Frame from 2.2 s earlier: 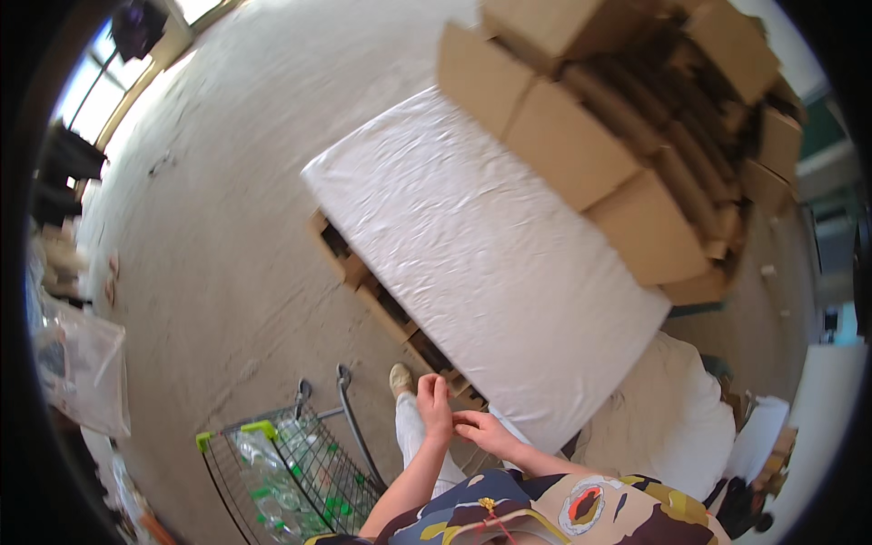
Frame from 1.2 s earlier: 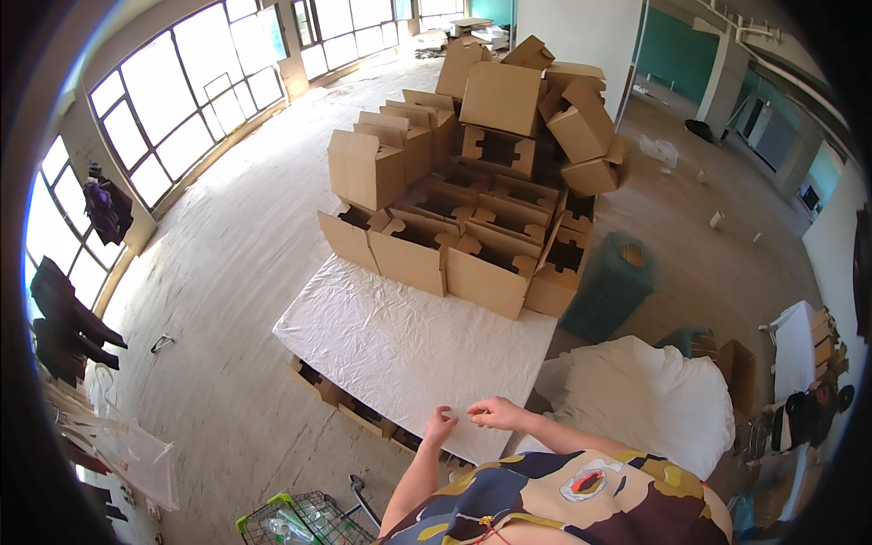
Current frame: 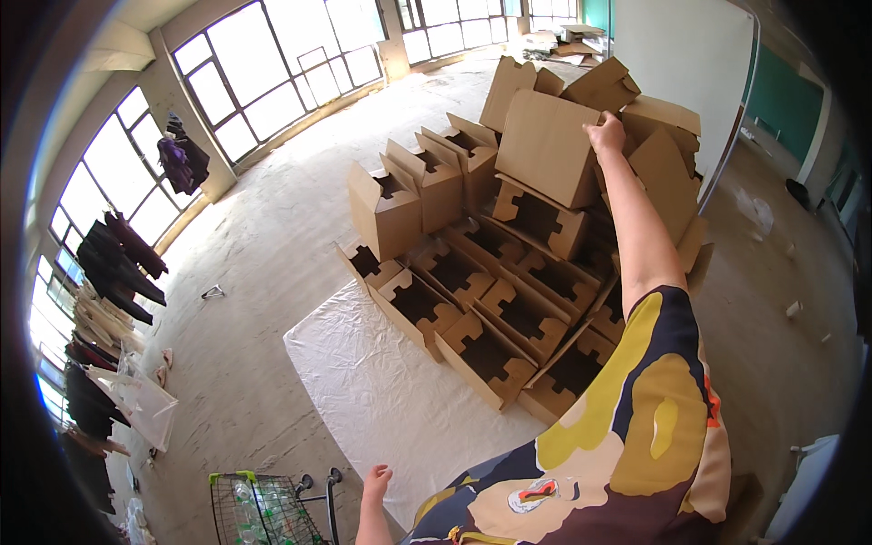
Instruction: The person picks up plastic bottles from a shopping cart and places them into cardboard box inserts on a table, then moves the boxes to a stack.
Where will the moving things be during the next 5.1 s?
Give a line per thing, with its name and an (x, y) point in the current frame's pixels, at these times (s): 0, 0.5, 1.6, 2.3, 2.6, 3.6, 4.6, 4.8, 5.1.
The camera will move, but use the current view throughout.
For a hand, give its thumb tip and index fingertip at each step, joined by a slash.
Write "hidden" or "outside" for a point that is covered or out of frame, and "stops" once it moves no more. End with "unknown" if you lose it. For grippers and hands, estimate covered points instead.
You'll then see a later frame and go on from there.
brown cardboard box with flaps: (548, 147) (398, 204) (401, 449) (403, 443) (397, 453) stops
clear plastic bottle with green cap: hidden hidden hidden hidden hidden outside outside (219, 514) (295, 504)
left hand: (391, 471)/(386, 466) (383, 441)/(383, 436) (390, 475)/(374, 451) (363, 463)/(348, 440) (353, 481)/(334, 473) outside outside (238, 528)/(232, 516) (313, 524)/(287, 490)
right hand: (583, 123)/(598, 114) (487, 226)/(487, 219) (426, 458)/(439, 421) (446, 421)/(455, 413) (419, 420)/(407, 399) (320, 526)/(309, 519) outside/(321, 540) (309, 544)/(296, 531) (295, 527)/(290, 489)

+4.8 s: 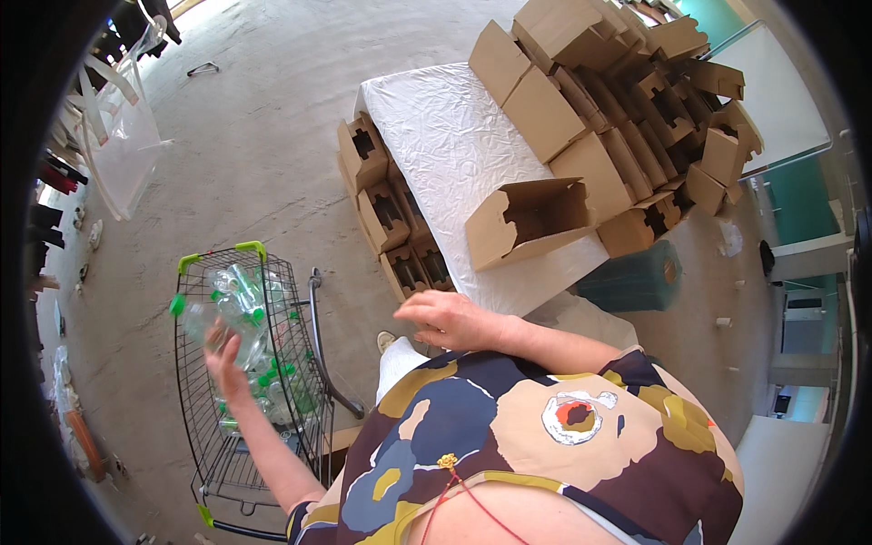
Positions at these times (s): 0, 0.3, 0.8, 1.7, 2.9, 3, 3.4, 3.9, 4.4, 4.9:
clear plastic bottle with green cap: (202, 322) (511, 242) (574, 207) (517, 224) hidden hidden hidden hidden (530, 220) (530, 220)
clear plastic bottle with green cap: hidden hidden hidden hidden hidden hidden (213, 339) (218, 338) (247, 282) (557, 215)
left hand: (235, 341)/(220, 322) (509, 278)/(489, 219) (434, 339)/(431, 337) (481, 452)/(474, 450) (302, 343)/(299, 338) (263, 346)/(259, 343) (221, 355)/(215, 357) (231, 348)/(214, 351) (242, 319)/(247, 298) (525, 253)/(522, 203)
right hand: (419, 337)/(401, 316) (482, 285)/(493, 217) (567, 228)/(564, 192) (533, 226)/(524, 219) (500, 239)/(480, 216) (463, 268)/(441, 247) (383, 325)/(370, 303) (378, 338)/(372, 320) (397, 326)/(387, 305) (558, 253)/(559, 240)

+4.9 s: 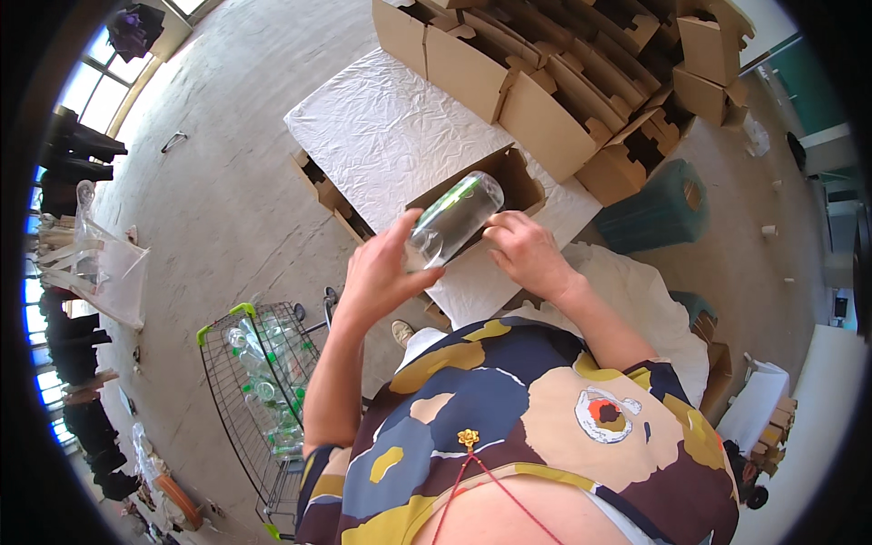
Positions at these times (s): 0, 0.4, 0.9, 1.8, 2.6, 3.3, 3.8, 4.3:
brown cardboard box with flaps: (484, 200) (484, 200) (484, 200) (484, 200) (467, 208) stops
clear plastic bottle with green cap: (452, 221) (492, 214) (487, 222) (484, 228) (490, 224) (482, 212) (486, 198) (486, 220)
left hand: (435, 272)/(420, 213) (472, 251)/(453, 222) (463, 258)/(465, 227) (441, 212)/(442, 205) (470, 242)/(474, 241) (505, 222)/(505, 224) (471, 223)/(491, 189) (470, 219)/(455, 211)
right hand: (494, 249)/(490, 233) (521, 246)/(510, 227) (512, 250)/(506, 229) (547, 198)/(547, 181) (528, 188)/(521, 172) (532, 190)/(525, 174) stops

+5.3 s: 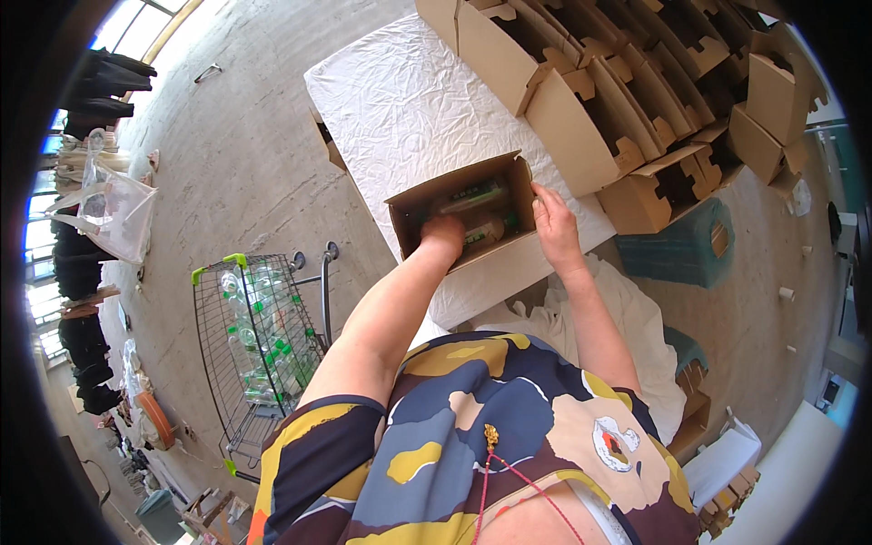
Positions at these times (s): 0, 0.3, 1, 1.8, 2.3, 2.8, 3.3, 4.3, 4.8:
brown cardboard box with flaps: (462, 211) (461, 213) (462, 206) (456, 210) (458, 213) (457, 216) (462, 217) (463, 217) (379, 237)
left hand: (451, 238)/(451, 233) (456, 247)/(443, 237) (473, 232)/(460, 222) (426, 238)/(420, 219) (430, 253)/(413, 216) (418, 235)/(411, 183) (417, 234)/(425, 214) (425, 224)/(402, 208) (361, 255)/(343, 222)
right hand: (537, 201)/(534, 183) (538, 201)/(535, 183) (538, 199)/(535, 181) (506, 201)/(510, 191) (525, 218)/(526, 195) (512, 209)/(522, 184) (518, 190)/(526, 173) (518, 171)/(507, 186) (481, 205)/(478, 206)

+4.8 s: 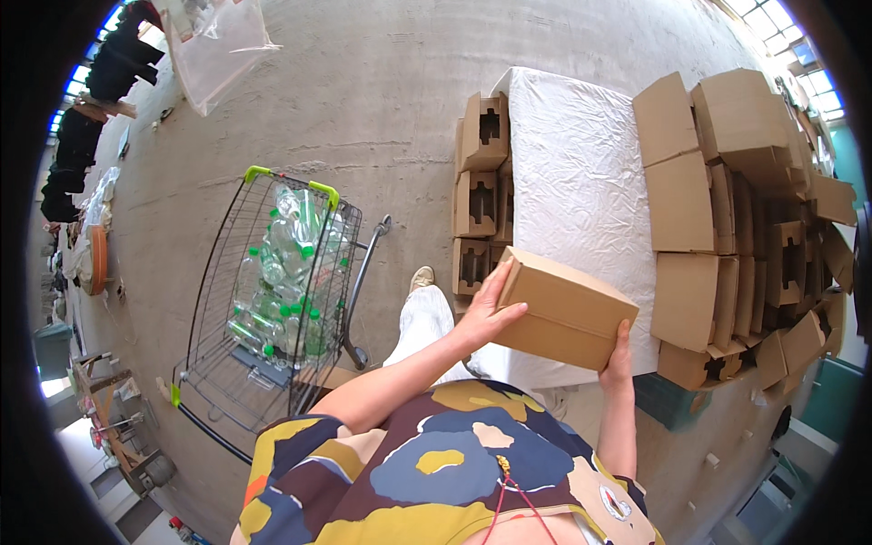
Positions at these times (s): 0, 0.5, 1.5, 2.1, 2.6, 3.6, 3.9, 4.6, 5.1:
brown cardboard box with flaps: (563, 311) (443, 232) (489, 215) (484, 207) stops
left hand: (526, 309)/(510, 258) (412, 219)/(411, 186) (503, 194)/(504, 183) (478, 193)/(464, 166) (474, 204)/(461, 202) (443, 280)/(441, 270) (421, 320)/(419, 311) (445, 354)/(440, 342) (295, 308)/(292, 300)
right hand: (627, 324)/(606, 311) (505, 275)/(490, 268) (506, 258)/(489, 250) (496, 248)/(491, 247) (495, 239)/(496, 242) (467, 262)/(472, 261) (464, 320)/(460, 312) (526, 332)/(523, 323) (538, 326)/(536, 320)

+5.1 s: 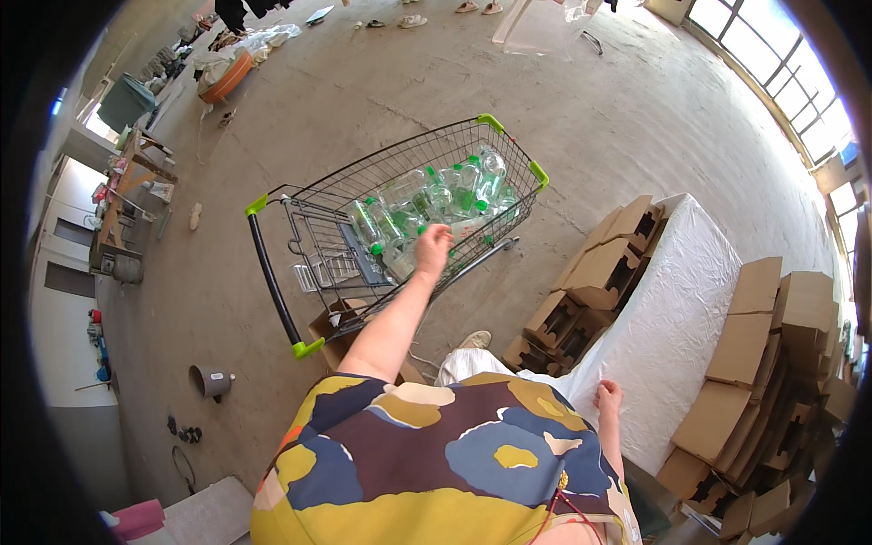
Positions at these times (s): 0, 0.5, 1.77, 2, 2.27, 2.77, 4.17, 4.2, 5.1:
clear plastic bottle with green cap: hidden hidden (435, 191) (428, 195) (422, 202) (493, 190) (650, 397) stops
brown cardboard box with flaps: (807, 316) (807, 316) (807, 316) (807, 316) (807, 316) (807, 316) (807, 316) (807, 316) (802, 298)
left hand: (445, 234)/(448, 228) (418, 238)/(413, 226) (441, 189)/(438, 187) (430, 187)/(428, 187) (407, 195)/(410, 195) (453, 200)/(476, 198) (655, 410)/(667, 395) (656, 410)/(668, 394) (649, 410)/(657, 391)
right hand: (599, 385)/(599, 381) (579, 390)/(581, 386) (556, 429)/(560, 426) (555, 421)/(559, 417) (549, 400)/(553, 396) (551, 347)/(556, 339) (636, 400)/(654, 380) (639, 401)/(654, 381) (809, 303)/(811, 297)

